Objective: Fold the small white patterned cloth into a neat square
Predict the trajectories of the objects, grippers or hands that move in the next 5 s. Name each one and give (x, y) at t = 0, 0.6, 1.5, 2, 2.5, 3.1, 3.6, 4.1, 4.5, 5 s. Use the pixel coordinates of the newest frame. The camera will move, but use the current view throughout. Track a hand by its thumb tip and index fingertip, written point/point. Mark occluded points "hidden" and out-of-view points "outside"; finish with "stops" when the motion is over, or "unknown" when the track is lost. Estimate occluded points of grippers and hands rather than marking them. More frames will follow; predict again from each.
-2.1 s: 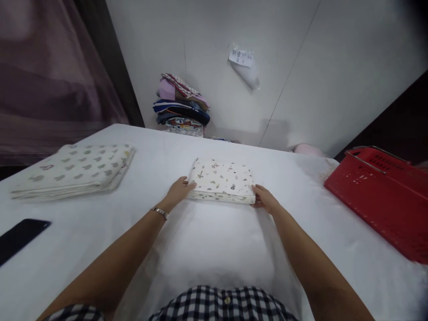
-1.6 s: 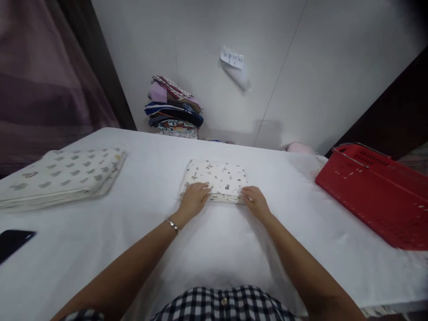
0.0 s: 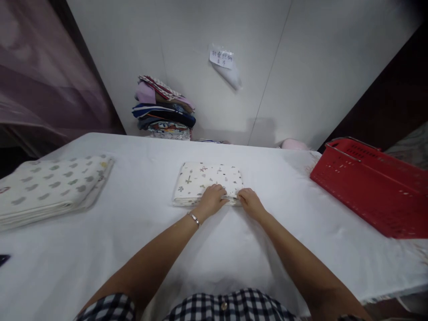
small white patterned cloth: (209, 182) (209, 182) (211, 183) (210, 184) (210, 185) (210, 185) (210, 186) (211, 186) (212, 188) (214, 210)
left hand: (228, 200)/(226, 197) (230, 197)/(225, 202) (179, 200)/(181, 199) (173, 196)/(171, 208) (177, 198)/(174, 204) (176, 198)/(173, 206) (178, 195)/(172, 195) (180, 193)/(174, 192) (182, 200)/(177, 197) (196, 243)/(198, 233)
right hand: (240, 196)/(238, 201) (241, 199)/(236, 197) (241, 205)/(237, 200) (242, 208)/(237, 200) (243, 209)/(237, 201) (242, 211)/(236, 201) (242, 211)/(237, 201) (243, 191)/(248, 188) (240, 193)/(245, 186) (238, 195)/(239, 183)

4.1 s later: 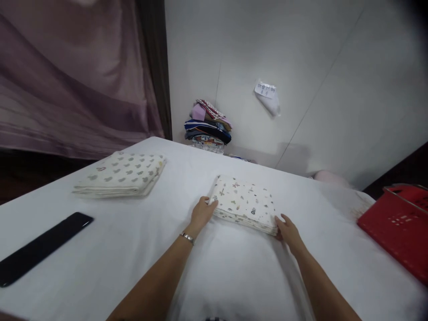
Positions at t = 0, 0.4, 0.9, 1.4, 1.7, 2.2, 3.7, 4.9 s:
small white patterned cloth: (243, 202) (244, 205) (246, 228) (248, 226) (251, 225) (250, 226) (249, 224) (249, 219)
left hand: (216, 202)/(209, 200) (217, 209)/(211, 204) (231, 258)/(229, 248) (202, 219)/(205, 212) (208, 207)/(213, 199) (210, 205)/(215, 203) (207, 206)/(214, 200) (217, 206)/(215, 202)
right hand: (276, 217)/(280, 214) (272, 218)/(276, 211) (271, 219)/(272, 207) (215, 228)/(216, 214) (215, 227)/(216, 212) (214, 230)/(216, 214) stops

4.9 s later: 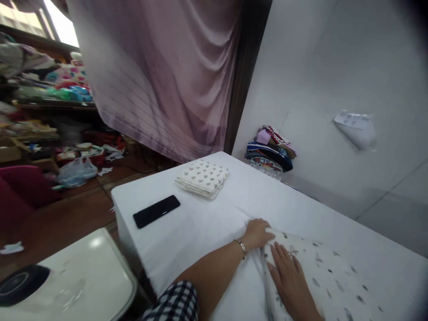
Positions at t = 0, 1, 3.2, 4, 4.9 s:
small white patterned cloth: (320, 278) (318, 284) (307, 280) (293, 271) (301, 282)
left hand: (274, 237)/(271, 232) (272, 229)/(270, 229) (273, 259)/(265, 244) (260, 241)/(251, 229) outside
right hand: (268, 269)/(269, 249) (262, 292)/(269, 266) (365, 303)/(365, 306) outside/(355, 311) outside

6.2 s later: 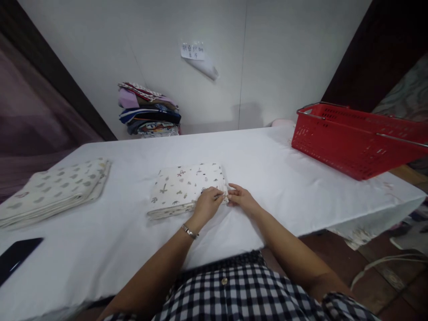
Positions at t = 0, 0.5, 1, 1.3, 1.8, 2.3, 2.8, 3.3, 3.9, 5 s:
right hand: (227, 197)/(227, 184) (228, 196)/(228, 184) (228, 197)/(228, 184) (228, 197)/(228, 184) (228, 201)/(226, 184) (229, 200)/(223, 197) (230, 197)/(223, 197) (230, 197)/(224, 197) (231, 198)/(226, 199) (224, 194)/(228, 192)

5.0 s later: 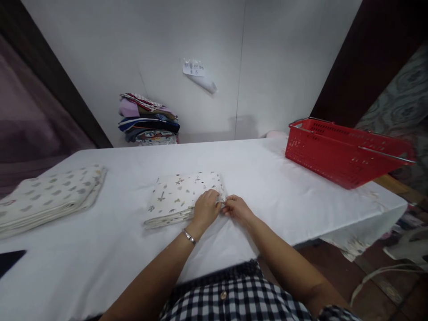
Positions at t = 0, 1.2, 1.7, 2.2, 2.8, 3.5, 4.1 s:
left hand: (217, 201)/(219, 197) (223, 206)/(224, 204) (219, 214)/(218, 207) (148, 224)/(146, 217) (150, 220)/(152, 213) (152, 212)/(156, 201) (174, 209)/(170, 199)
right hand: (223, 202)/(227, 200) (226, 195)/(226, 195) (222, 200)/(225, 195) (222, 202)/(225, 196) (222, 202)/(225, 197) (221, 205)/(224, 193) (217, 201)/(220, 187)

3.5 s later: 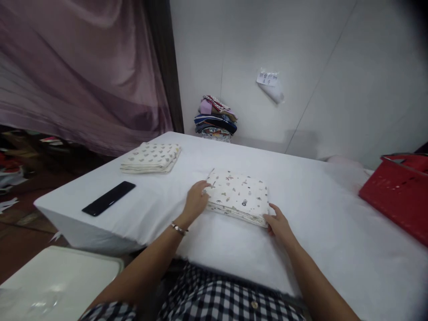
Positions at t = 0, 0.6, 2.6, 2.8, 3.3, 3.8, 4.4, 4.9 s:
small white patterned cloth: (237, 194) (235, 191) (233, 193) (232, 193) (235, 184) (239, 171) stops
left hand: (207, 192)/(210, 185) (221, 197)/(218, 187) (218, 175)/(214, 179) (217, 175)/(213, 179) (218, 165)/(213, 168) (221, 167)/(213, 165) (259, 184)/(258, 184) (260, 185)/(259, 186)
right hand: (264, 214)/(268, 204) (262, 208)/(267, 196) (258, 193)/(269, 185) (259, 188)/(269, 186) (262, 178)/(271, 173) (262, 175)/(272, 174) (267, 186)/(266, 188) (266, 187)/(265, 190)

